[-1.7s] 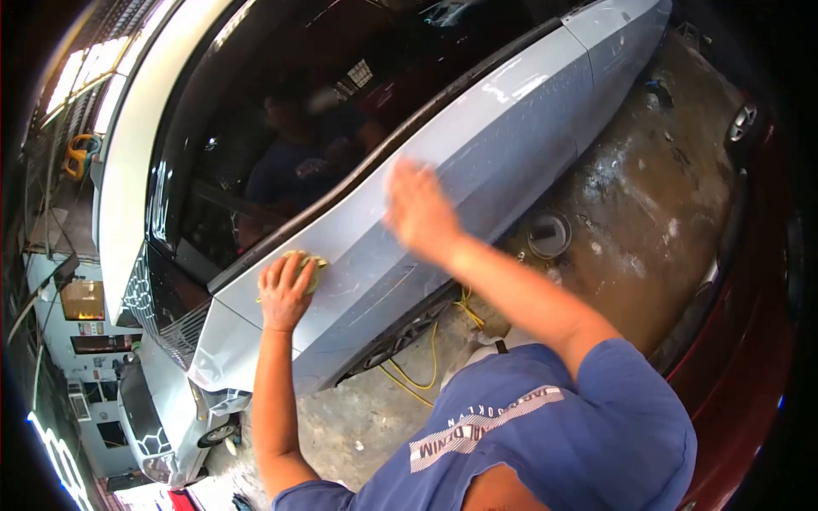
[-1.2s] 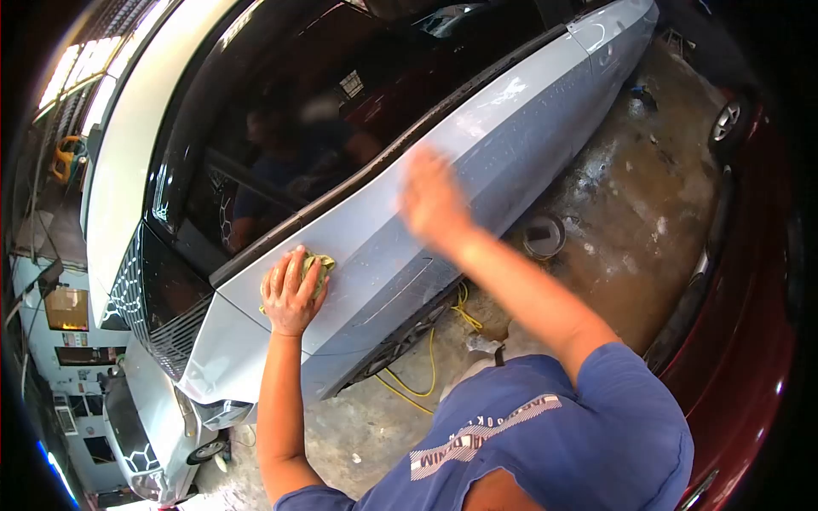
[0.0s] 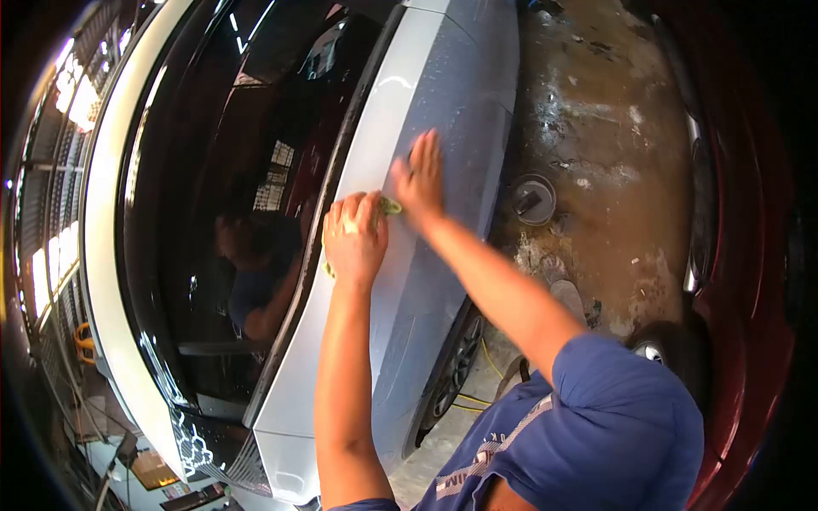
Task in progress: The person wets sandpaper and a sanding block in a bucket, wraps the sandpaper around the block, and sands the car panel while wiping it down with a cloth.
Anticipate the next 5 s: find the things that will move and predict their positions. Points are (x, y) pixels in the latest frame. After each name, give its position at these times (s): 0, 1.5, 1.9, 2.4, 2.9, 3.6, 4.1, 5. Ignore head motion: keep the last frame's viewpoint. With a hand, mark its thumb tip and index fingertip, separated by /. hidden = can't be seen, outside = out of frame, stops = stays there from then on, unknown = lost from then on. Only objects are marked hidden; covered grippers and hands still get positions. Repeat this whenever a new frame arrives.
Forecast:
yellow-green cloth: (371, 215) (348, 315) (350, 309) (350, 308) (350, 307) (350, 307) (350, 305) (353, 300)
gray sandpaper with sanding block: (410, 166) hidden hidden hidden (424, 24) hidden hidden (421, 102)
left hand: (378, 210)/(376, 191) (356, 325)/(347, 306) (358, 319)/(347, 301) (358, 320)/(348, 301) (358, 320)/(347, 301) (359, 317)/(347, 298) (359, 315)/(347, 297) (353, 312)/(349, 296)
right hand: (396, 164)/(423, 135) (419, 55)/(442, 34) (428, 35)/(449, 20) (416, 53)/(436, 27) (416, 30)/(431, 9) (468, 43)/(482, 53) (454, 51)/(471, 50) (408, 102)/(436, 85)

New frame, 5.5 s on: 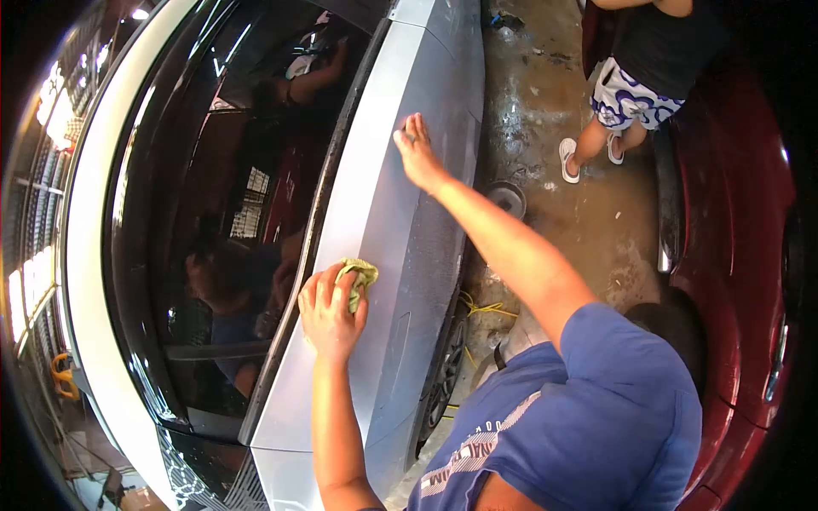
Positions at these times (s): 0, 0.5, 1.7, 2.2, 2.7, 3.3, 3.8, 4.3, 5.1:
yellow-green cloth: (354, 280) (362, 205) (381, 167) (390, 232) (379, 271) (376, 263) (375, 259) (385, 230) (394, 72)
gray sandpaper with sanding block: (404, 126) (511, 207) (534, 106) (450, 41) (427, 76) (444, 30) (445, 11) (441, 13) hidden
left hand: (354, 293)/(350, 275) (372, 202)/(367, 191) (385, 185)/(365, 155) (394, 261)/(364, 213) (382, 298)/(359, 256) (382, 285)/(362, 248) (384, 278)/(363, 249) (393, 252)/(375, 215) (407, 70)/(389, 58)
right hand: (395, 133)/(410, 115) (521, 209)/(517, 203) (527, 109)/(526, 111) (436, 48)/(438, 51) (408, 77)/(414, 77) (426, 27)/(433, 32) (430, 10)/(436, 16) (427, 16)/(435, 20) (421, 29)/(404, 21)

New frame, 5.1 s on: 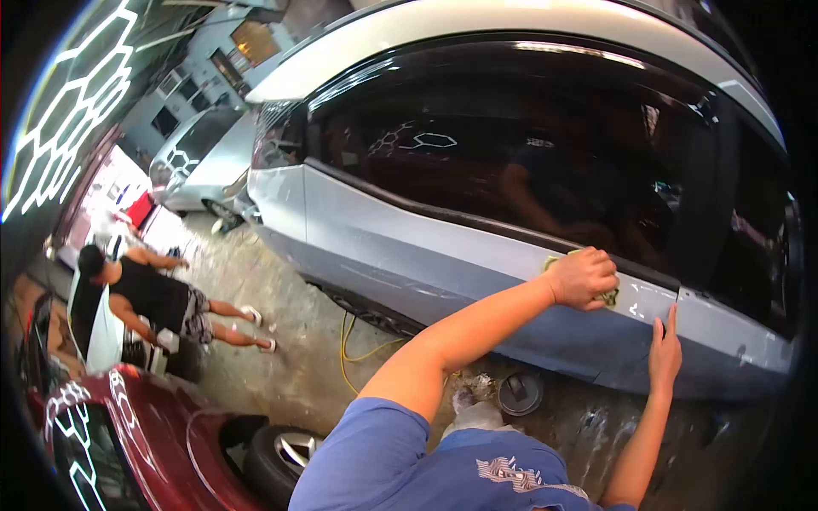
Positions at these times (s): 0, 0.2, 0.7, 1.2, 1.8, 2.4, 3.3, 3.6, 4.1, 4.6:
right hand: (658, 321)/(673, 304) (655, 322)/(669, 304) (654, 328)/(670, 308) (652, 335)/(669, 314) (651, 337)/(668, 316) stops

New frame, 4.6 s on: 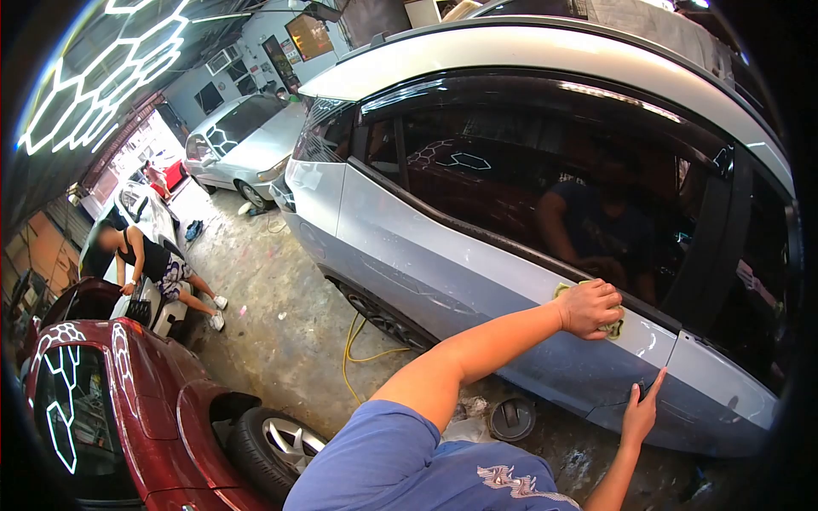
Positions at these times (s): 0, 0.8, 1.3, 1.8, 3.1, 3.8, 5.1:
gray sandpaper with sanding block: (645, 388) (646, 367) (652, 364) (640, 350) (614, 345) (648, 356) (657, 343)
right hand: (640, 388)/(667, 367) (643, 373)/(656, 355) (647, 369)/(663, 354) (636, 354)/(653, 338) (608, 354)/(621, 334) (645, 361)/(655, 343) (654, 354)/(666, 337)

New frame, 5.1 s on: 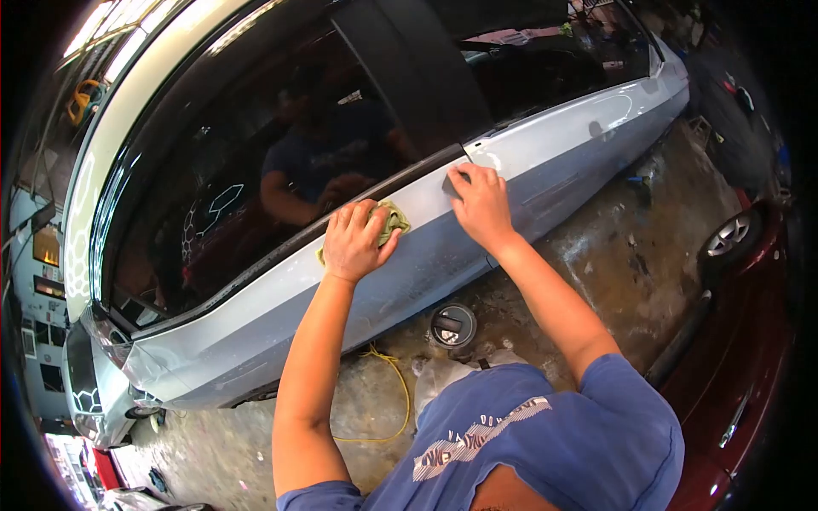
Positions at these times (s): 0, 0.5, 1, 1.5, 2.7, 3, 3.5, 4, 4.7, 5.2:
yellow-green cloth: (382, 225) (382, 224) (377, 229) (273, 283) (181, 346) (171, 365) (312, 458) (337, 462) (356, 439) (355, 394)
gray sandpaper with sanding block: (454, 184) (451, 179) (432, 191) (410, 211) (220, 330) (193, 342) (157, 354) (168, 349) (252, 303) (366, 225)
left hand: (396, 228)/(385, 210) (394, 229)/(382, 211) (392, 232)/(380, 213) (283, 289)/(270, 277) (185, 343)/(176, 342) (172, 364)/(166, 365) (309, 455)/(306, 456) (331, 457)/(333, 459) (350, 435)/(344, 435) (355, 394)/(348, 391)
right hand: (463, 194)/(457, 169) (456, 189)/(448, 171) (443, 201)/(416, 184) (422, 215)/(390, 198) (231, 328)/(205, 320) (203, 342)/(179, 333) (165, 356)/(147, 346) (176, 351)/(159, 339) (264, 307)/(241, 293) (379, 238)/(356, 218)

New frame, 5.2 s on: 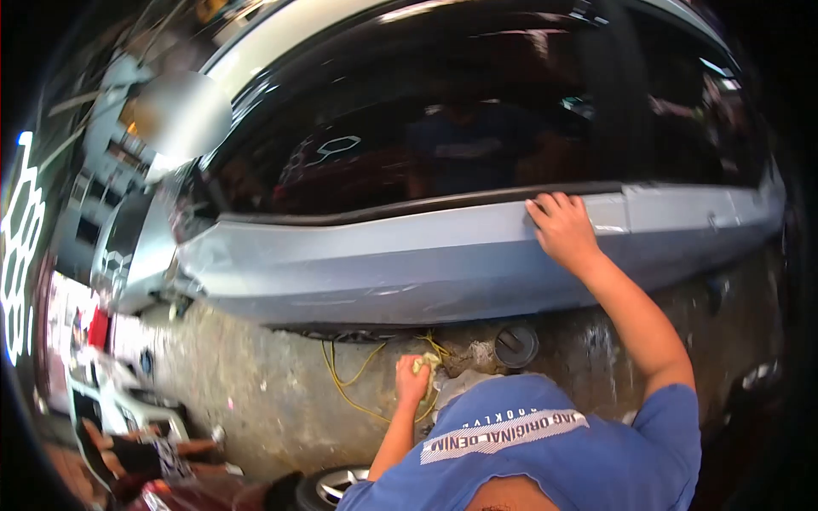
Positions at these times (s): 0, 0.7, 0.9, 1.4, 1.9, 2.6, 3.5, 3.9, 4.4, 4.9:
yellow-green cloth: (426, 365) (525, 220) (574, 204) (618, 296) (554, 336) (566, 348) (527, 245) (526, 228) stops
gray sandpaper with sanding block: (537, 213) (637, 222) (634, 295) (636, 331) (581, 322) (583, 334) hidden hidden hidden hidden
left hand: (426, 365)/(420, 360) (528, 220)/(535, 207) (607, 215)/(617, 205) (614, 296)/(626, 289) (569, 320)/(565, 314) (576, 334)/(572, 330) (531, 238)/(536, 228) (530, 231)/(534, 217) (532, 242)/(540, 225) (529, 246)/(536, 225)
right hand: (541, 230)/(533, 204) (636, 234)/(638, 218) (639, 298)/(637, 288) (632, 333)/(635, 323) (579, 324)/(576, 316) (582, 336)/(579, 332) (599, 373)/(602, 372) (547, 448)/(547, 451) (549, 423)/(549, 427) (555, 424)/(555, 427)

